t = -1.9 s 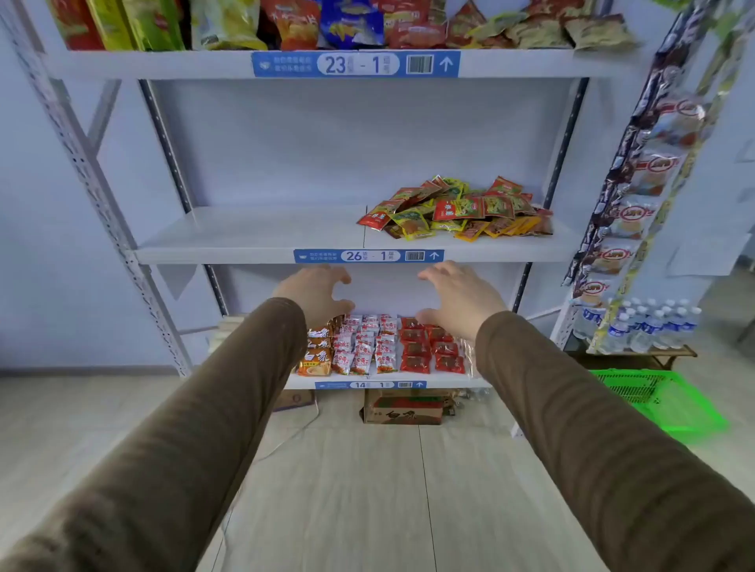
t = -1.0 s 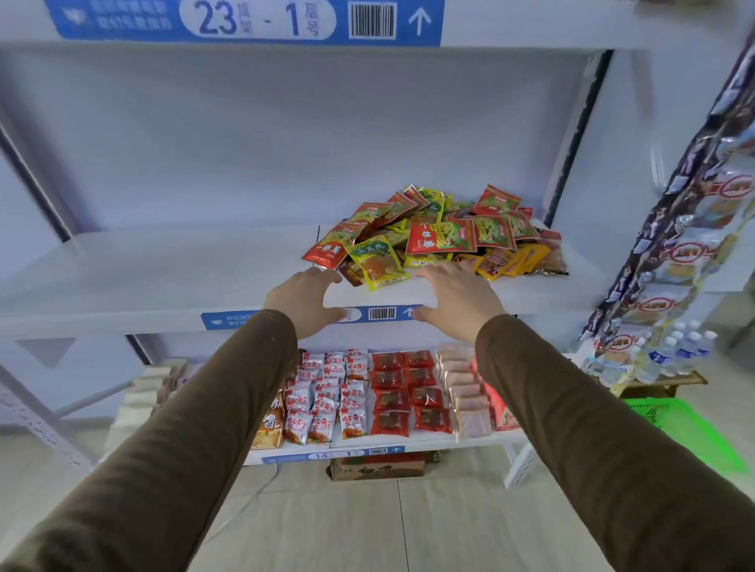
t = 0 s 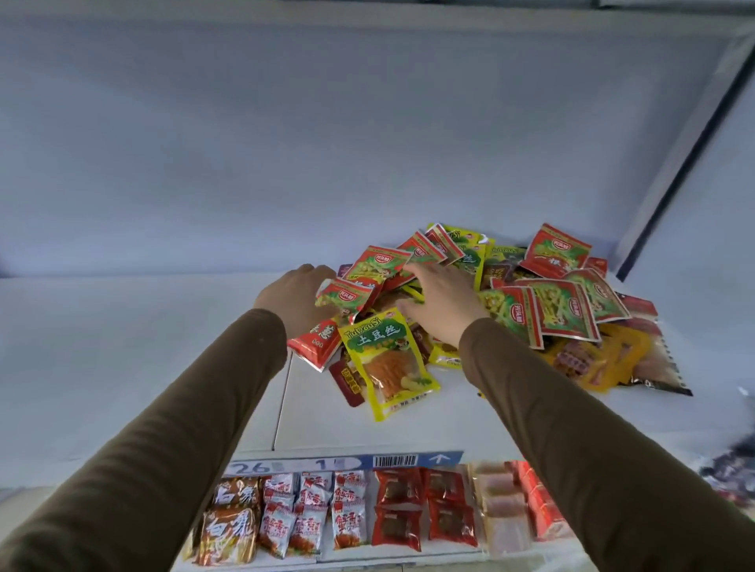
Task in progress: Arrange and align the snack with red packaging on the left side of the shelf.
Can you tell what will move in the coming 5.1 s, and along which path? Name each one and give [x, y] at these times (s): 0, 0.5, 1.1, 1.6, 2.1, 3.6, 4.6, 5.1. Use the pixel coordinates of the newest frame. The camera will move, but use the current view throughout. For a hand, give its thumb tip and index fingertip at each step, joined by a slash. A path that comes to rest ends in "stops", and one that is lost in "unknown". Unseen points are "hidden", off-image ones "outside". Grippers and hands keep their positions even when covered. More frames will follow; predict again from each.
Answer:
stack of red snack packets: [336, 313] [332, 317] [347, 286] [338, 269] [368, 253] [371, 249] [407, 299] [423, 296]
left hand: [344, 304]/[334, 274] [339, 311]/[321, 287] [347, 275]/[338, 277] [331, 259]/[312, 245] [372, 255]/[371, 242] [386, 248]/[383, 252] [420, 304]/[407, 295] [439, 300]/[425, 296]
right hand: [398, 297]/[407, 264] [358, 291]/[395, 255] [355, 276]/[391, 249] [354, 265]/[357, 259] [396, 262]/[424, 268] [386, 236]/[400, 231] [497, 325]/[495, 323] [514, 246]/[504, 255]

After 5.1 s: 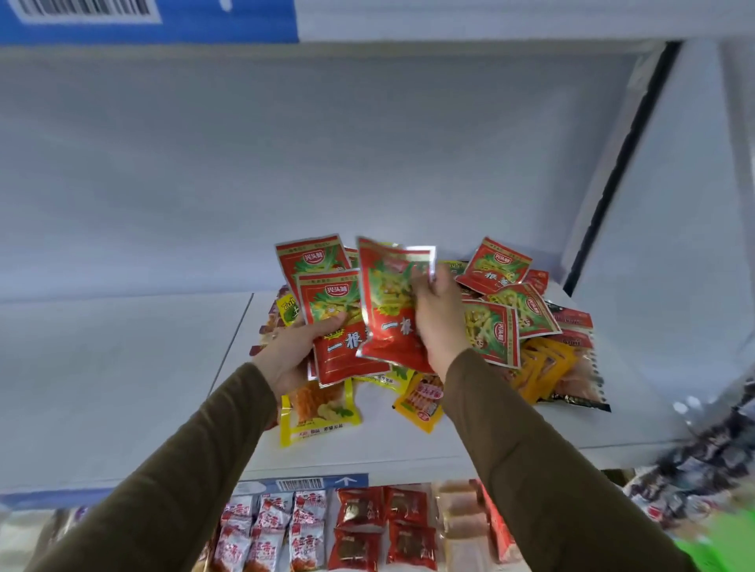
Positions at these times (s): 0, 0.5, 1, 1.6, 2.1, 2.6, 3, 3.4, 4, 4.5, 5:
stack of red snack packets: [330, 316] [357, 322] [363, 324] [347, 329] [309, 334] [171, 352] [53, 363] outside outside outside outside
left hand: [346, 320]/[342, 315] [366, 318]/[360, 312] [369, 322]/[361, 318] [352, 327]/[345, 324] [313, 332]/[307, 328] [82, 339]/[125, 347] outside outside outside outside outside
right hand: [417, 264]/[412, 273] [385, 292]/[393, 289] [430, 352]/[464, 312] [442, 324]/[431, 296] [401, 274]/[373, 275] [137, 354]/[181, 304] outside/[21, 355] outside outside outside outside

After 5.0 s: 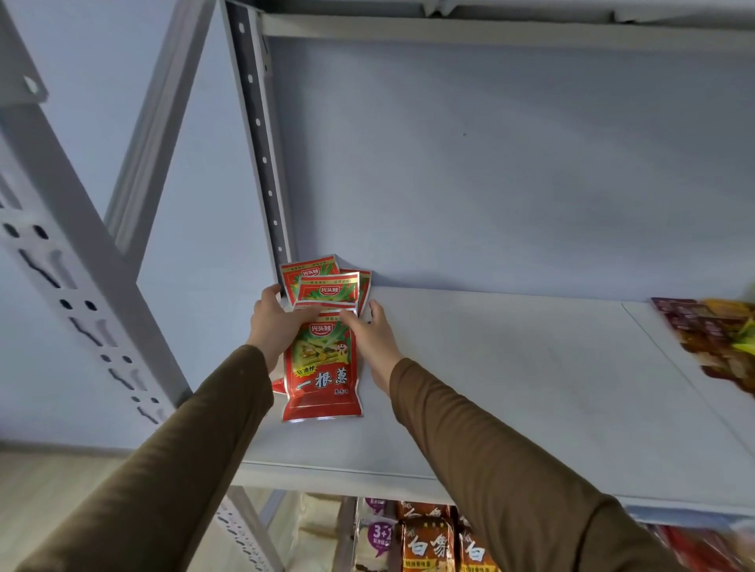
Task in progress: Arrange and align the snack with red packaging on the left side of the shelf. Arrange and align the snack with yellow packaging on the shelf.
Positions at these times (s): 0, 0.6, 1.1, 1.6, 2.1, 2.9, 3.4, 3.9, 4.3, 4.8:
left hand: [318, 301]/[284, 286] [451, 323]/[435, 292] [714, 377]/[689, 334] outside outside outside/[746, 327] outside outside outside outside
right hand: [340, 310]/[353, 304] [482, 341]/[496, 309] outside/[749, 350] outside outside outside outside outside outside outside

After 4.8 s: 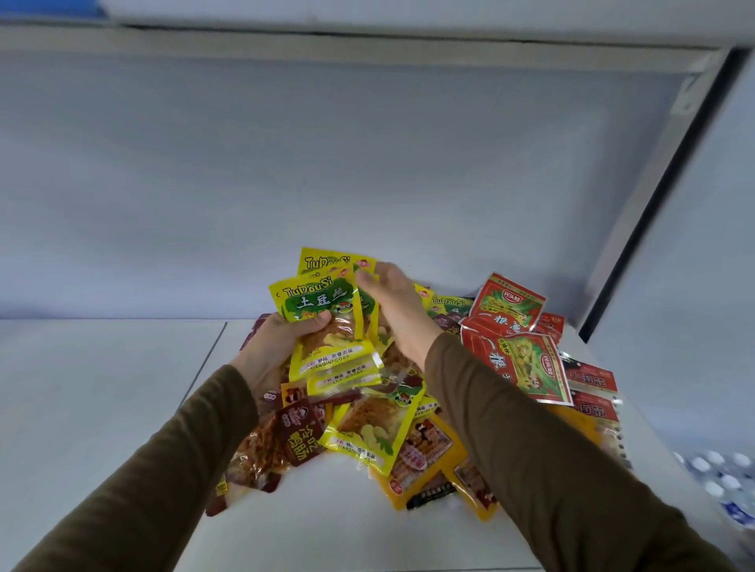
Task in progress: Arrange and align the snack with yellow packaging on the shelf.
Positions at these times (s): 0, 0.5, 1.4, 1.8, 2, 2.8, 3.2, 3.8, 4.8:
stack of yellow snack packets: [328, 324] [300, 333] [269, 363] [264, 378] [265, 375] [67, 389] [7, 384] outside outside
left hand: [332, 319]/[335, 313] [299, 329]/[305, 325] [260, 359]/[273, 350] [253, 378]/[264, 367] [257, 378]/[266, 367] outside/[22, 367] outside outside outside
right hand: [358, 272]/[371, 264] [395, 290]/[413, 280] [399, 377]/[423, 364] [422, 351]/[426, 328] [390, 313]/[396, 283] [62, 373]/[75, 344] outside outside/[3, 341] outside

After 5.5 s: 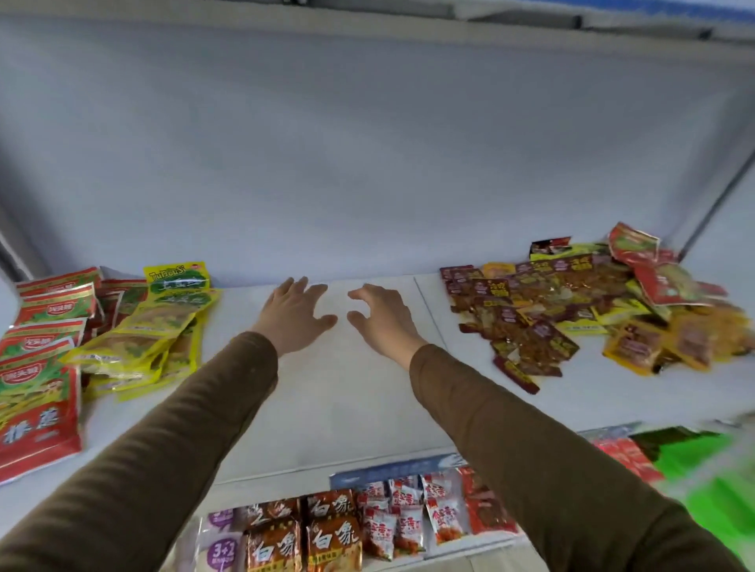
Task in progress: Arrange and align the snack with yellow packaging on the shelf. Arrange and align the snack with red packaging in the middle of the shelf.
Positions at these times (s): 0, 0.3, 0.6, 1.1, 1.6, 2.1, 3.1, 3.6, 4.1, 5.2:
small stack of red snack packets: [655, 267] [655, 267] [655, 267] [655, 267] [655, 267] [655, 269] [665, 227] [673, 186] [631, 241] [625, 259]
left hand: [333, 314]/[320, 281] [433, 320]/[418, 288] [481, 315]/[465, 283] [549, 301]/[533, 271] [663, 261]/[624, 242] [698, 268]/[649, 248] [668, 237]/[622, 220] [687, 194]/[649, 188] [652, 244]/[605, 228] [655, 249]/[613, 236]
right hand: [351, 309]/[354, 290] [453, 315]/[449, 292] [501, 307]/[493, 285] [565, 298]/[557, 277] [669, 265]/[675, 248] [656, 282]/[658, 257] [683, 218]/[698, 199] [692, 178]/[695, 163] [642, 233]/[640, 231] [637, 244]/[627, 248]

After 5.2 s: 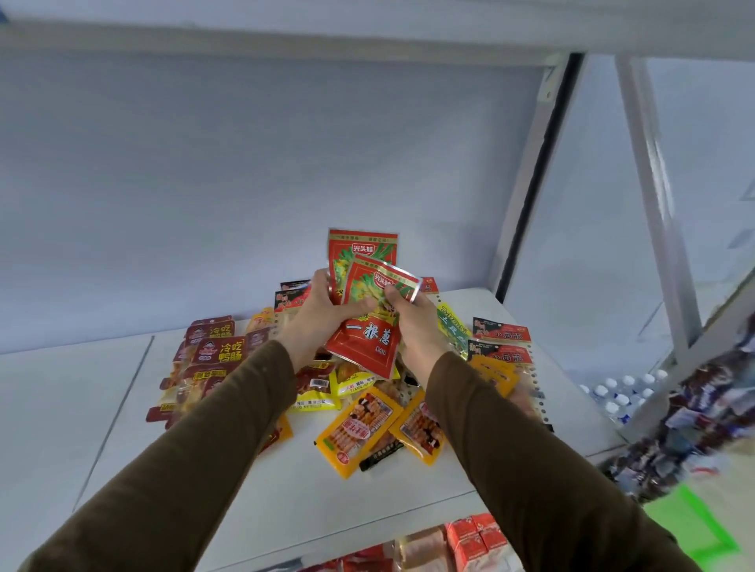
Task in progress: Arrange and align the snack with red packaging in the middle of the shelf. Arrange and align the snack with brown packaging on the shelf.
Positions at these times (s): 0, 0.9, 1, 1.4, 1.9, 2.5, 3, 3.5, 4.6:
small stack of red snack packets: [369, 307] [332, 359] [331, 361] [297, 360] [280, 371] [59, 415] outside outside outside
left hand: [376, 299]/[348, 280] [337, 356]/[318, 327] [335, 359]/[316, 330] [299, 356]/[278, 333] [282, 367]/[265, 347] [82, 401]/[74, 390] outside outside [82, 430]/[95, 375]
right hand: [384, 287]/[383, 291] [451, 377]/[463, 366] [446, 376]/[458, 362] [424, 362]/[436, 342] [305, 367]/[325, 334] [79, 409]/[117, 389] outside outside [109, 403]/[150, 369]

